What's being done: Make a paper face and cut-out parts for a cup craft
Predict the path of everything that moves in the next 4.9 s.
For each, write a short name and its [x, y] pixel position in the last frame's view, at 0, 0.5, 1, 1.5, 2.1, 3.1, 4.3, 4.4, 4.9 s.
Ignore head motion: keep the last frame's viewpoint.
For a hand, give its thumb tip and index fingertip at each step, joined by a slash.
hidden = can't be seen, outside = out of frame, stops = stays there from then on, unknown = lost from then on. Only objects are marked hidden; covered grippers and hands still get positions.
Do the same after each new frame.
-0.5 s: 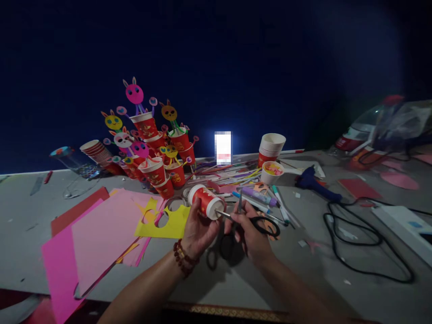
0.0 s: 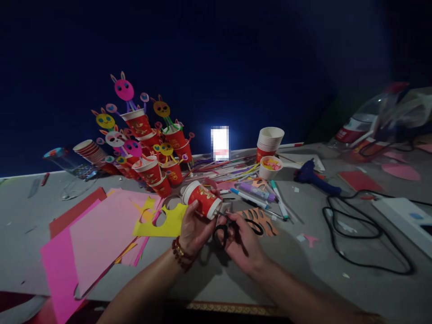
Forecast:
red paper cup: [202, 200] [203, 200] [204, 202] [203, 201] [201, 211] [199, 215] [204, 223] [206, 227] [206, 238]
black-handled scissors: [236, 223] [232, 226] [235, 226] [255, 228] [258, 222] [244, 221] [252, 228] [250, 230] [245, 227]
left hand: [200, 198]/[208, 188] [202, 194]/[211, 194] [204, 193]/[211, 197] [199, 191]/[208, 192] [199, 204]/[206, 201] [190, 205]/[208, 206] [194, 216]/[212, 213] [197, 220]/[215, 215] [208, 231]/[207, 225]

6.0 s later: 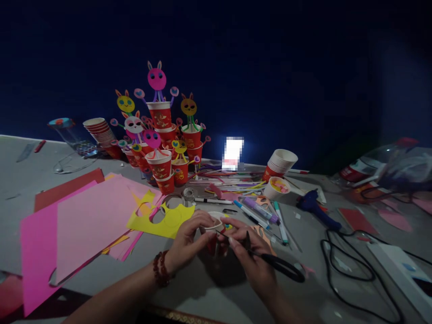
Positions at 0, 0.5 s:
black-handled scissors: [258, 255] [256, 267]

